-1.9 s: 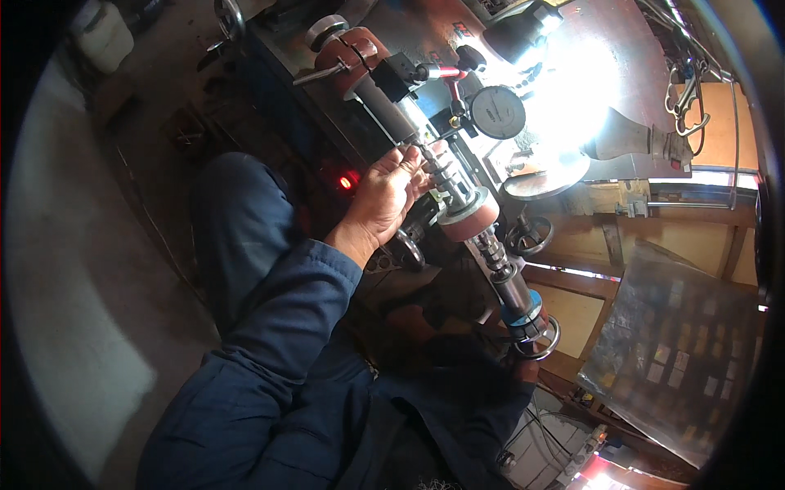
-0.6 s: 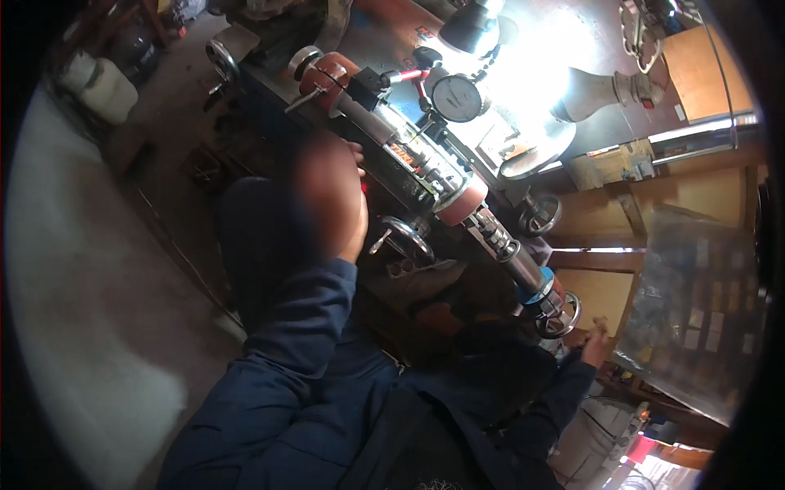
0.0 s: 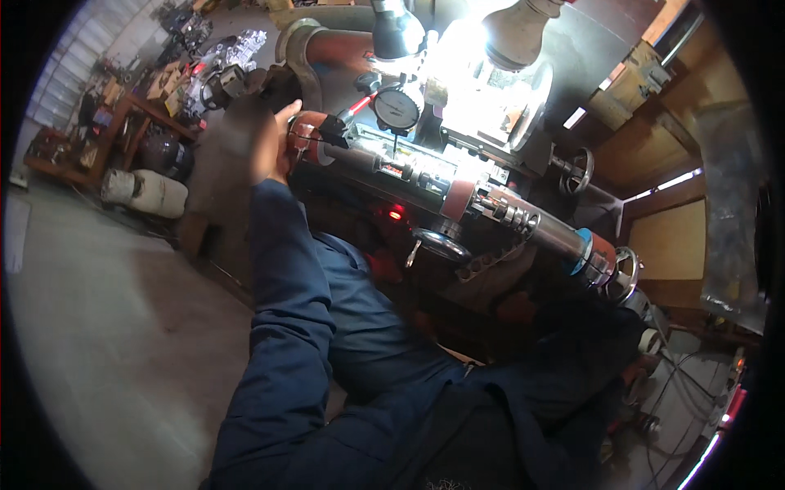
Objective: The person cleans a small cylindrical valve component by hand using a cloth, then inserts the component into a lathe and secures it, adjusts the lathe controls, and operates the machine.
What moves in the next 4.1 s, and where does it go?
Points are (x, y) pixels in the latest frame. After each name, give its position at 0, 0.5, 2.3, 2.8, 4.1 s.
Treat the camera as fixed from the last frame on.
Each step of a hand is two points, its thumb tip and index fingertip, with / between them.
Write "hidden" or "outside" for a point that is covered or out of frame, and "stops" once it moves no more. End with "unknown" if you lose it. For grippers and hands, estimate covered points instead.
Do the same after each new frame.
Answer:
left hand: (294, 100)/(312, 115) (294, 110)/(307, 115) (241, 112)/(288, 109) (293, 105)/(311, 117) (286, 110)/(300, 115)
right hand: (641, 360)/(646, 360) (626, 257)/(638, 247) (239, 166)/(242, 150) (412, 195)/(424, 154) (415, 192)/(430, 152)

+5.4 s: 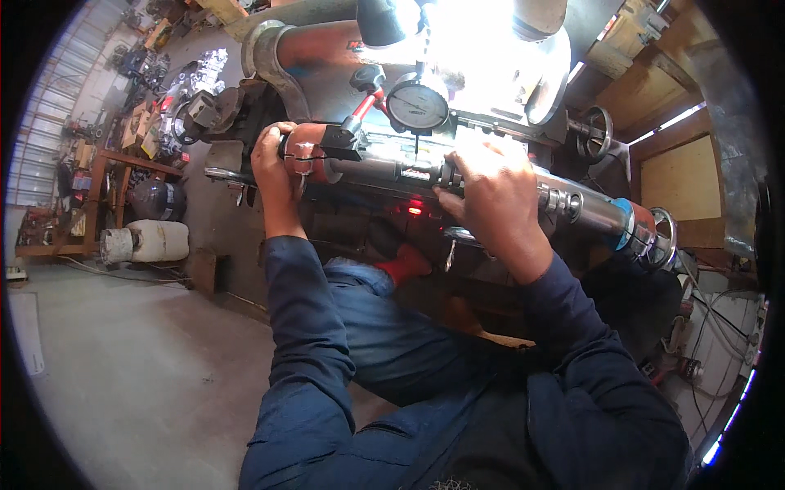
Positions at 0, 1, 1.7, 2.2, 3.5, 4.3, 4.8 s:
left hand: (275, 131)/(288, 127) (267, 134)/(278, 105) (274, 132)/(270, 118) (256, 143)/(272, 132) (256, 139)/(270, 109) (270, 130)/(273, 127) (255, 142)/(268, 133)
right hand: (449, 189)/(457, 161) (460, 189)/(476, 136) (666, 204)/(664, 186) (671, 217)/(663, 207) (683, 205)/(674, 194) (677, 209)/(666, 201) (659, 231)/(656, 228)

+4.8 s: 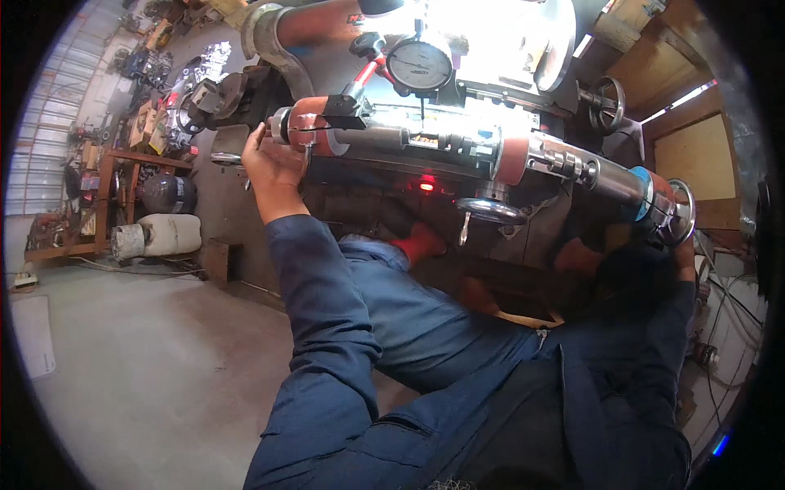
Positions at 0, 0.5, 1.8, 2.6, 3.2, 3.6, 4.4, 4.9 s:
small steel camshaft: (466, 146) (466, 146) (466, 146) (462, 146) (446, 142) (464, 148) stops
left hand: (259, 124)/(272, 115) (260, 124)/(271, 116) (282, 80)/(314, 105) (289, 106)/(305, 112) (302, 110)/(312, 120) (259, 137)/(281, 118) (277, 112)/(316, 99) (252, 107)/(301, 104)
right hand: (676, 209)/(673, 205) (696, 222)/(689, 219) (702, 194)/(691, 196) (450, 169)/(467, 140) (428, 167)/(436, 140) (263, 136)/(270, 122) (307, 89)/(301, 92) (289, 228)/(267, 210)

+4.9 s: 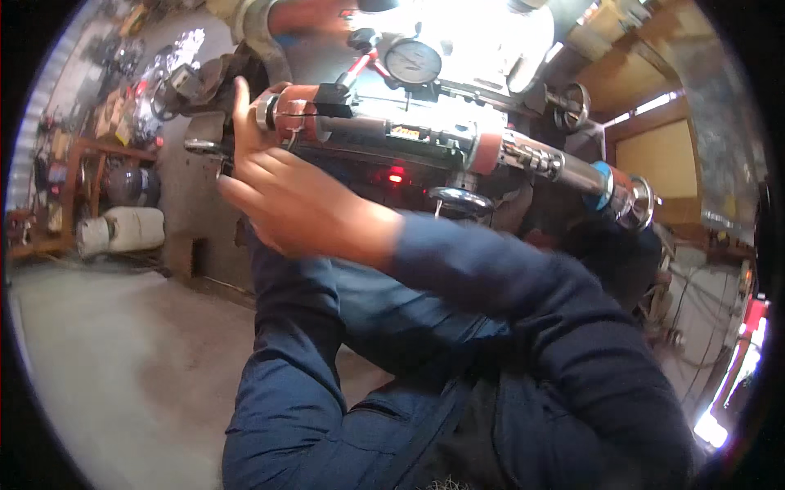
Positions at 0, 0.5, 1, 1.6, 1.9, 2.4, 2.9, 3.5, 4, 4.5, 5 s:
small steel camshaft: (451, 141) (453, 135) (451, 136) (451, 139) (443, 151) (458, 225) (461, 224) (463, 222) (467, 222) (514, 209) (584, 256)
round steel adjustment knob: (266, 111) (285, 105) (283, 108) (272, 109) hidden hidden hidden hidden hidden hidden hidden
left hand: (247, 83)/(295, 85) (270, 84)/(292, 93) (257, 94)/(285, 88) (244, 109)/(252, 86) (376, 108)/(322, 76) (397, 118)/(342, 74) (398, 125)/(344, 73) (399, 125)/(345, 73) (390, 119)/(341, 68) (437, 193)/(382, 120) (594, 277)/(580, 229)
right hand: (277, 206)/(257, 186) (449, 152)/(455, 116) (454, 149)/(454, 115) (453, 149)/(450, 118) (449, 157)/(443, 131) (466, 217)/(459, 209) (462, 225)/(461, 207) (468, 218)/(466, 204) (472, 215)/(472, 203) (524, 218)/(533, 195) (613, 276)/(634, 262)

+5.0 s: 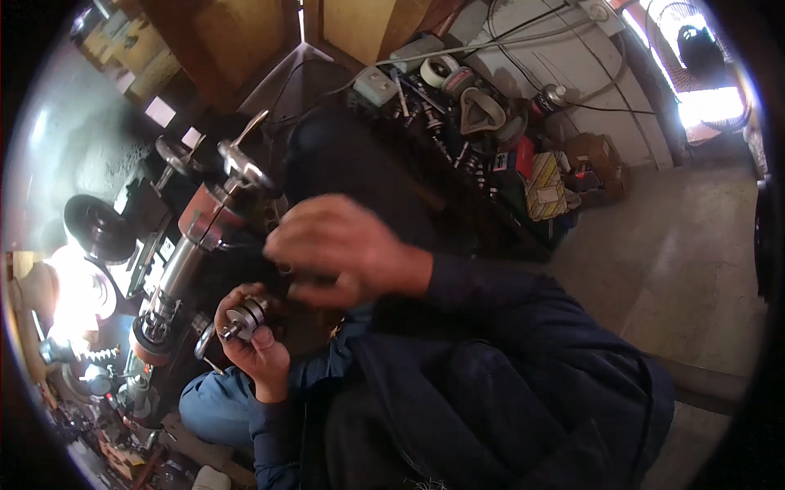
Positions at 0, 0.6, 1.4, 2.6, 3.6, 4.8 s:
small steel camshaft: (248, 318) (281, 298) (297, 291) (271, 295) (291, 295) (240, 333)
thin metal hand tool: hidden (424, 97) (424, 97) (424, 97) (421, 96) (225, 315)
left hand: (262, 334)/(233, 290) (303, 295)/(289, 284) (320, 289)/(310, 286) (291, 291)/(280, 286) (312, 295)/(301, 292) (249, 317)/(242, 324)
right hand: (303, 268)/(286, 241) (448, 134)/(452, 119) (500, 142)/(493, 130) (492, 172)/(494, 174) (444, 114)/(444, 103) (242, 297)/(243, 288)

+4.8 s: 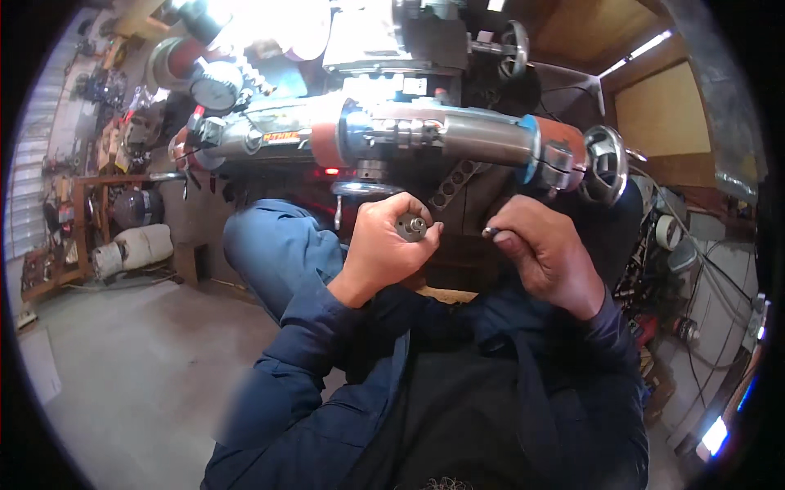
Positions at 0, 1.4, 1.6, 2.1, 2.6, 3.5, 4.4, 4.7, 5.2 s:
small steel camshaft: (411, 227) (394, 242) (400, 242) (397, 237) (406, 243) (411, 241) (400, 231) (404, 237) (414, 242)
thin metal hand tool: (491, 233) (411, 239) (413, 239) (428, 225) (423, 234) (425, 240) (431, 227) (422, 235) (430, 243)
left hand: (437, 227)/(424, 224) (399, 242)/(392, 229) (402, 243)/(396, 229) (408, 231)/(403, 227) (416, 242)/(409, 233) (410, 247)/(407, 231) (421, 230)/(412, 224) (425, 238)/(412, 232) (417, 238)/(410, 229)
right hand: (503, 232)/(502, 222) (418, 252)/(425, 243) (423, 240)/(427, 236) (435, 228)/(438, 225) (432, 242)/(434, 229) (429, 253)/(438, 247) (436, 230)/(438, 226) (435, 243)/(436, 232) (437, 250)/(440, 242)

